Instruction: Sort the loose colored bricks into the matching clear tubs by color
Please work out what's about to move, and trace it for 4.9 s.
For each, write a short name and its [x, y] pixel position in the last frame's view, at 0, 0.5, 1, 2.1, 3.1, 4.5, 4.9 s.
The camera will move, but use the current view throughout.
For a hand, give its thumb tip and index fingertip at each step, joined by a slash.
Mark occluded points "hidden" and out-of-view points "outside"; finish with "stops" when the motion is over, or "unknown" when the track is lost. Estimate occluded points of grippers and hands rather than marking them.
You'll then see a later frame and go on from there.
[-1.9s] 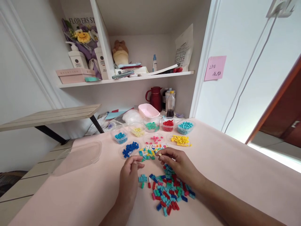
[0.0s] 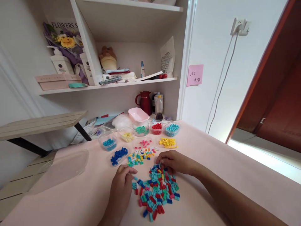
left hand: [130, 175]/[137, 174] [134, 174]/[142, 173] [123, 175]/[130, 170] [127, 180]/[130, 174] [129, 184]/[133, 177] [132, 174]/[135, 175] [146, 190]/[147, 177]
right hand: [161, 164]/[157, 166] [166, 162]/[160, 161] [165, 166]/[157, 165] [164, 167]/[157, 165] [164, 167]/[158, 164] [165, 168]/[158, 165] [168, 185]/[155, 169]

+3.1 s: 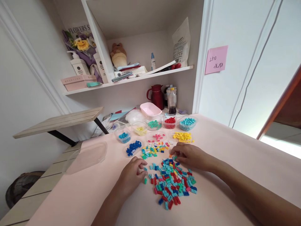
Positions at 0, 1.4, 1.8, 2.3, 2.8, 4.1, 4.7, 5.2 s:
pile of mixed colored bricks: [172, 181] [172, 181] [174, 182] [176, 178] [173, 175] [167, 165] [162, 171] [162, 171]
left hand: [144, 173]/[148, 167] [147, 164]/[150, 165] [161, 179]/[162, 167] [172, 191]/[174, 166] [178, 213]/[190, 187] [165, 180]/[174, 167] [148, 162]/[152, 159] [148, 162]/[153, 160]
right hand: [179, 159]/[173, 157] [180, 161]/[173, 158] [183, 176]/[170, 161] [197, 187]/[170, 156] [182, 175]/[167, 158] [185, 158]/[177, 154] [180, 162]/[177, 155] [185, 156]/[176, 157]

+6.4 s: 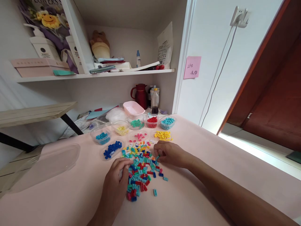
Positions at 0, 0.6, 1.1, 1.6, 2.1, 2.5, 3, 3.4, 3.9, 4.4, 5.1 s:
light blue brick: [157, 158] [160, 151] [169, 112] hidden hidden hidden hidden hidden hidden hidden hidden
left hand: [128, 165]/[134, 162] [130, 166]/[134, 164] [128, 164]/[133, 163] [127, 163]/[130, 162] [126, 163]/[130, 162] [117, 161]/[120, 160] [118, 162]/[121, 161] stops
right hand: [161, 161]/[158, 158] [163, 156]/[162, 152] [167, 114]/[168, 111] [163, 155]/[159, 153] [163, 157]/[159, 155] [163, 157]/[161, 155] [163, 157]/[159, 154] [164, 157]/[162, 155] [164, 157]/[161, 155] [164, 157]/[161, 155] [164, 157]/[159, 157]

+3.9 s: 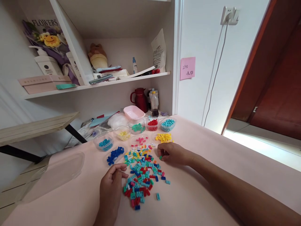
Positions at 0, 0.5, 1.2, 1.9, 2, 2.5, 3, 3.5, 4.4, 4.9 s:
small green brick: [160, 158] [160, 158] [160, 158] [160, 158] [160, 158] [160, 158] [150, 135] [141, 117] hidden hidden
left hand: [122, 168]/[125, 167] [122, 168]/[126, 167] [122, 168]/[125, 168] [123, 169]/[126, 168] [123, 169]/[126, 168] [125, 170]/[128, 169] [126, 171]/[130, 170] [124, 172]/[130, 170] [125, 172]/[131, 171] [125, 177]/[132, 173]
right hand: [166, 160]/[163, 158] [166, 160]/[163, 158] [166, 160]/[161, 160] [166, 159]/[162, 160] [166, 160]/[162, 160] [164, 160]/[161, 159] [163, 159]/[160, 159] [144, 121]/[140, 115] [148, 131]/[149, 133] [146, 133]/[148, 132]

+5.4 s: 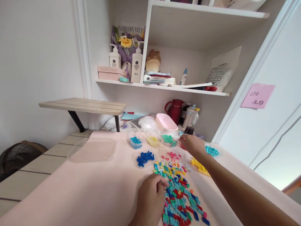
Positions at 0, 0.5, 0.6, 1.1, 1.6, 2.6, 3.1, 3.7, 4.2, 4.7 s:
left hand: [158, 186]/[168, 189] [157, 187]/[167, 187] [157, 186]/[166, 186] [164, 181]/[169, 184] [165, 181]/[167, 182] [166, 184]/[169, 184] [166, 186]/[170, 185] [165, 185]/[169, 185] [165, 181]/[168, 184] [166, 182]/[169, 183]
right hand: [181, 140]/[181, 141] [176, 134]/[173, 135] [178, 144]/[175, 145] [202, 184]/[195, 183] [197, 221]/[191, 214] [200, 221]/[188, 212] [200, 222]/[190, 218] [197, 213]/[190, 214] [200, 175]/[197, 173] [199, 175]/[195, 179]

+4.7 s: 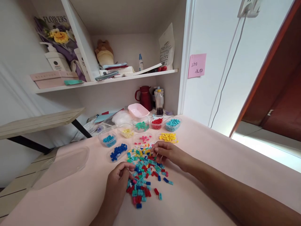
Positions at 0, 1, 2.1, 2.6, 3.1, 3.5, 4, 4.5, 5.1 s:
left hand: [129, 168]/[134, 167] [131, 169]/[135, 167] [131, 170]/[136, 170] [131, 171]/[136, 170] [131, 170]/[136, 170] [131, 170]/[136, 172] [131, 172]/[138, 173] [132, 173]/[139, 174] [131, 175]/[140, 174]
right hand: [154, 150]/[153, 154] [164, 164]/[159, 166] [165, 169]/[157, 171] [166, 169]/[158, 174] [154, 163]/[153, 161] [156, 148]/[153, 146] [153, 172]/[146, 177] [151, 177]/[146, 172] [151, 178]/[147, 177]

